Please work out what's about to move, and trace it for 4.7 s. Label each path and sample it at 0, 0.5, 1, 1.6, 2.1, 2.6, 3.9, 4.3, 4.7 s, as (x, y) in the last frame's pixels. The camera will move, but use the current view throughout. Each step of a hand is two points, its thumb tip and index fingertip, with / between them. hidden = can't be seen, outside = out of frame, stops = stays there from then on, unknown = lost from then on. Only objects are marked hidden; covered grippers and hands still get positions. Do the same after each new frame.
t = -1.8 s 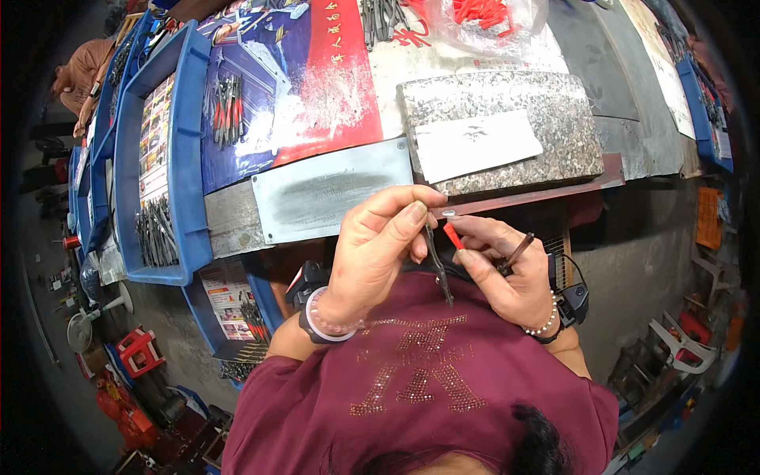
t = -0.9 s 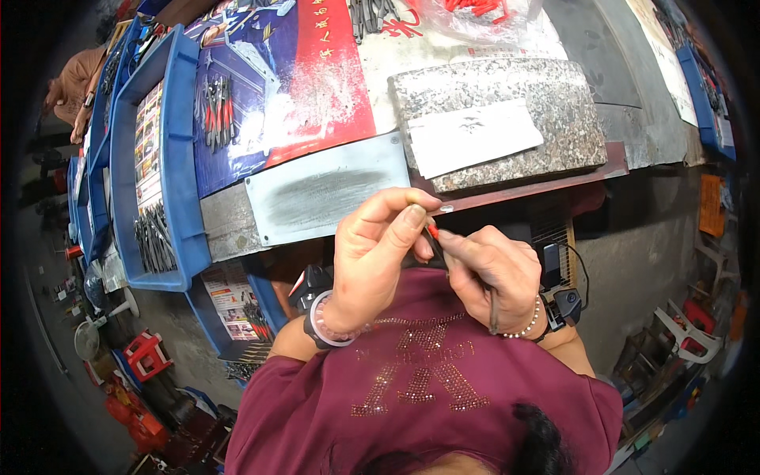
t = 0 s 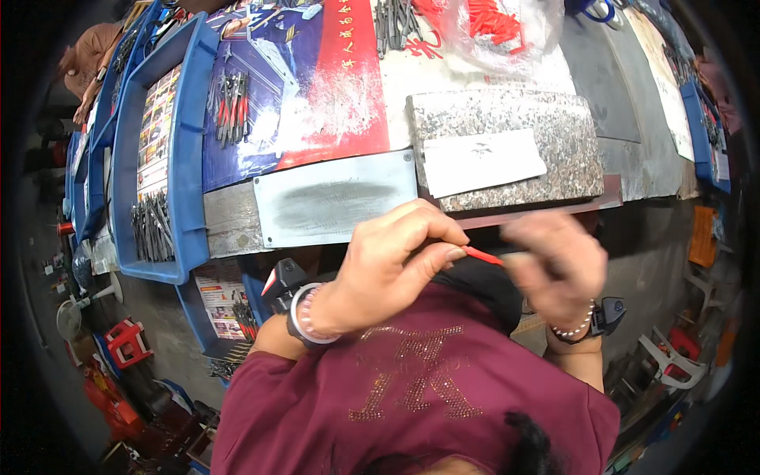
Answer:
screwdriver with black and red handle: (528, 270) (602, 195) (548, 178) (507, 189) (564, 183) (503, 177) (612, 200) (580, 203) (619, 244)
black eyeglass temple arm: (473, 252) (475, 186) (456, 191) (443, 181) (454, 189) (443, 189) (465, 187) stops
red plastic insert: (481, 254) (478, 184) (464, 188) (464, 187) (464, 185) hidden (471, 184) stops
left hand: (449, 249)/(454, 242) (453, 192)/(455, 182) (435, 194)/(439, 182) (432, 195)/(435, 182) (431, 195)/(436, 182) (431, 196)/(433, 185) stops
right hand: (508, 252)/(515, 227) (642, 191)/(574, 169) (505, 158)/(495, 165) (453, 173)/(458, 170) (575, 161)/(517, 152) (451, 172)/(458, 176) (634, 192)/(568, 168) (560, 163)/(529, 148) (642, 241)/(585, 210)

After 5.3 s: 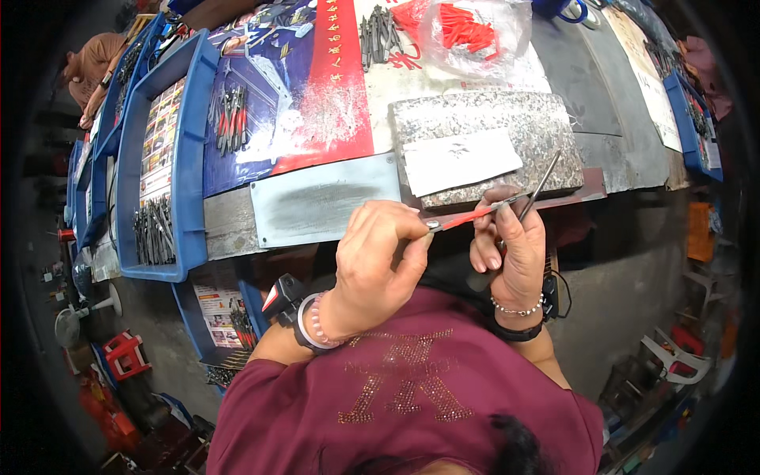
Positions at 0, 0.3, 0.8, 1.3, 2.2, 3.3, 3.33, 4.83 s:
screwdriver with black and red handle: (521, 217) (527, 220) (536, 216) (536, 231) (527, 228) (500, 233) (495, 230) (514, 255)
black eyeglass temple arm: (461, 220) (469, 225) (472, 229) (480, 249) (472, 247) (461, 221) (459, 221) (470, 239)
red plastic insert: (465, 217) (475, 222) (477, 225) (484, 245) (475, 244) hidden hidden hidden
left hand: (418, 233)/(418, 230) (427, 246)/(453, 230) (438, 251)/(454, 240) (462, 258)/(475, 248) (448, 256)/(471, 246) (445, 235)/(459, 203) (445, 237)/(459, 207) (459, 247)/(467, 216)
right hand: (507, 206)/(491, 190) (510, 207)/(495, 201) (521, 205)/(503, 198) (518, 230)/(506, 221) (507, 233)/(494, 222) (460, 214)/(468, 226) (464, 214)/(469, 227) (469, 241)/(475, 236)

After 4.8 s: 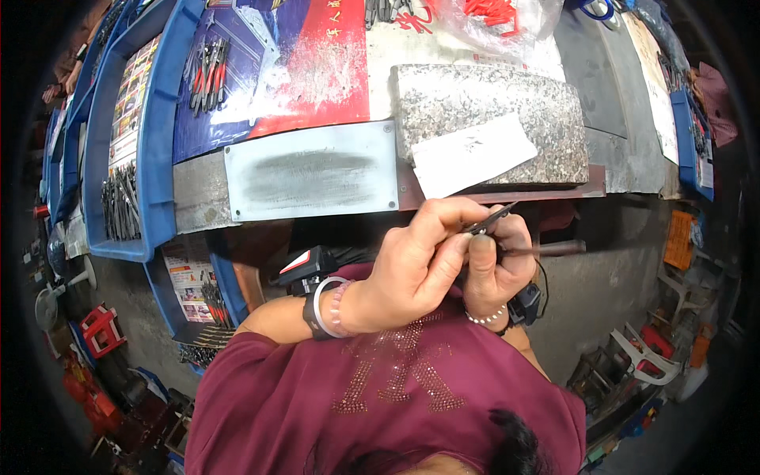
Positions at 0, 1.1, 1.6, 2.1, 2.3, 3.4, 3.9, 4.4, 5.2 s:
screwdriver with black and red handle: (520, 251) (532, 221) (522, 207) (520, 193) (508, 187) (454, 219) (448, 237) (465, 222) (526, 194)
black eyeglass temple arm: (475, 228) (463, 243) (451, 241) (448, 231) (439, 228) (383, 200) (382, 204) (393, 200) (200, 71)
red plastic insert: hidden (466, 241) (456, 237) (454, 227) (443, 224) (390, 203) (388, 211) (398, 205) (201, 67)
left hand: (462, 236)/(475, 202) (447, 247)/(458, 243) (423, 242)/(452, 234) (414, 230)/(447, 223) (410, 232)/(440, 221) (354, 187)/(369, 160) (353, 183)/(376, 173) (374, 188)/(379, 165) (198, 78)/(196, 81)
right hand: (474, 230)/(479, 224) (514, 209)/(492, 219) (511, 196)/(488, 210) (504, 183)/(483, 198) (492, 176)/(471, 192) (424, 207)/(421, 195) (409, 225)/(418, 217) (418, 218)/(427, 210) (491, 182)/(483, 175)

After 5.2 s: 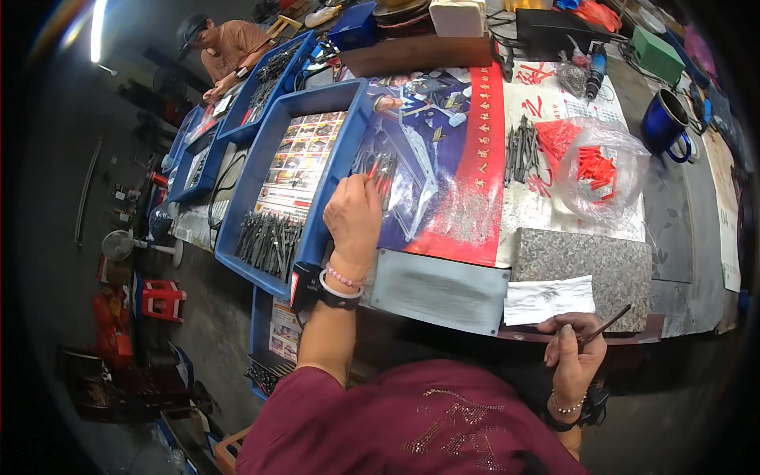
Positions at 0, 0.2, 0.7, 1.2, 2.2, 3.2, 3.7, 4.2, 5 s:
screwdriver with black and red handle: (587, 338) (589, 343) (567, 323) (573, 353) (568, 324) (584, 208) (583, 173) (623, 216) (581, 336)
black eyeglass temple arm: hidden hidden hidden hidden (524, 326) (437, 333) (444, 338) (455, 342) (488, 355)
left hand: (369, 182)/(367, 183) (370, 185)/(365, 189) (483, 181)/(481, 170) (494, 150)/(483, 156) (489, 335)/(495, 329) (431, 324)/(436, 317) (435, 321)/(438, 315) (449, 324)/(452, 318) (496, 343)/(501, 341)
right hand: (564, 327)/(560, 320) (567, 329)/(562, 325) (546, 314)/(548, 294) (553, 335)/(548, 326) (541, 321)/(539, 309) (600, 193)/(601, 188) (595, 190)/(595, 178) (608, 219)/(613, 208) (565, 325)/(553, 313)

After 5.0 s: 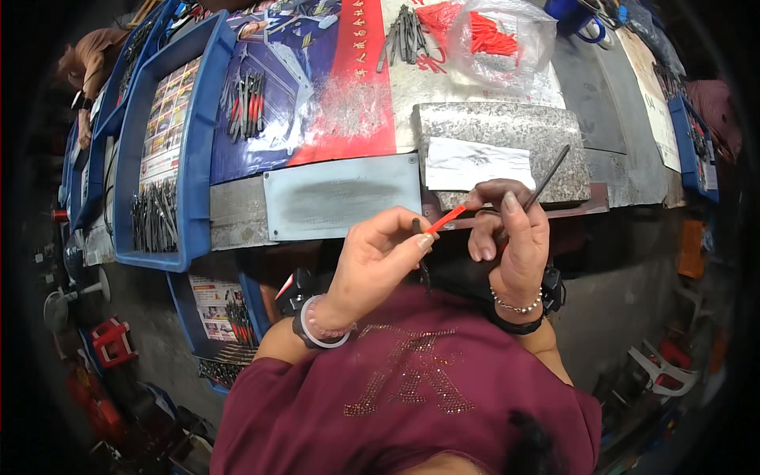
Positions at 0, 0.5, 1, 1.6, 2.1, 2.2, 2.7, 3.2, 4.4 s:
screwdriver with black and red handle: (526, 208) (504, 232) (493, 227) (482, 256) (463, 286) (460, 289) (491, 281) (477, 292) (591, 224)
black eyeglass temple arm: (422, 255) (420, 264) (425, 266) (421, 264) (417, 251) (416, 251) (436, 260) (430, 254) (472, 186)
red plastic insert: (446, 218) (448, 230) (468, 222) (432, 242) (420, 245) (421, 250) (440, 251) (432, 246) (478, 185)
left hand: (425, 238)/(431, 236) (428, 249)/(431, 243) (423, 239)/(433, 241) (401, 217)/(421, 217) (404, 222)/(419, 218) (404, 222)/(419, 219) (429, 227)/(441, 227) (420, 221)/(434, 221) (451, 190)/(454, 183)
right hand: (502, 198)/(484, 188) (463, 234)/(461, 202) (472, 219)/(458, 217) (443, 256)/(442, 236) (430, 269)/(425, 247) (425, 274)/(424, 248) (453, 269)/(448, 252) (441, 275)/(437, 249) (544, 178)/(530, 167)

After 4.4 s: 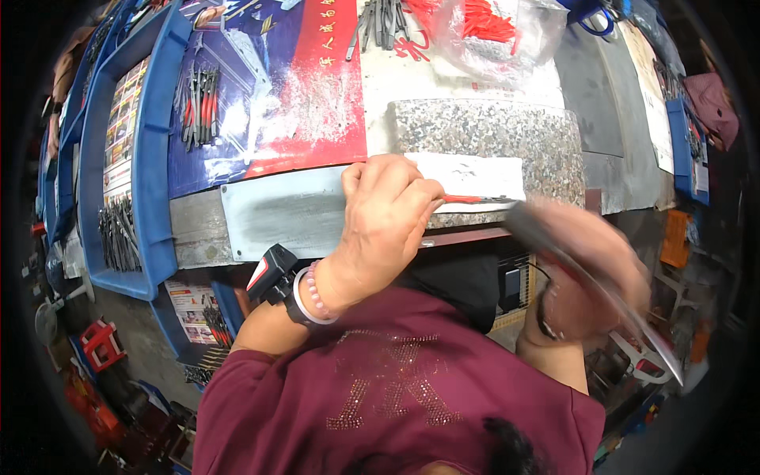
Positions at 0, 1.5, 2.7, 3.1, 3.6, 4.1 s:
screwdriver with black and red handle: (594, 283) (566, 239) (539, 226) (585, 211) (551, 261) (516, 245)
black eyeglass temple arm: (456, 199) (442, 203) (429, 202) (449, 200) (440, 198) (453, 261)
red plastic insert: (463, 198) (454, 200) (438, 201) (457, 199) (448, 196) (456, 259)
left hand: (432, 202)/(436, 197) (414, 206)/(415, 197) (410, 205)/(413, 196) (412, 205)/(414, 196) (404, 201)/(406, 191) (433, 268)/(440, 250)
right hand: (548, 224)/(530, 199) (585, 242)/(520, 186) (504, 196)/(472, 183) (589, 188)/(531, 176) (537, 248)/(512, 237) (482, 243)/(471, 244)

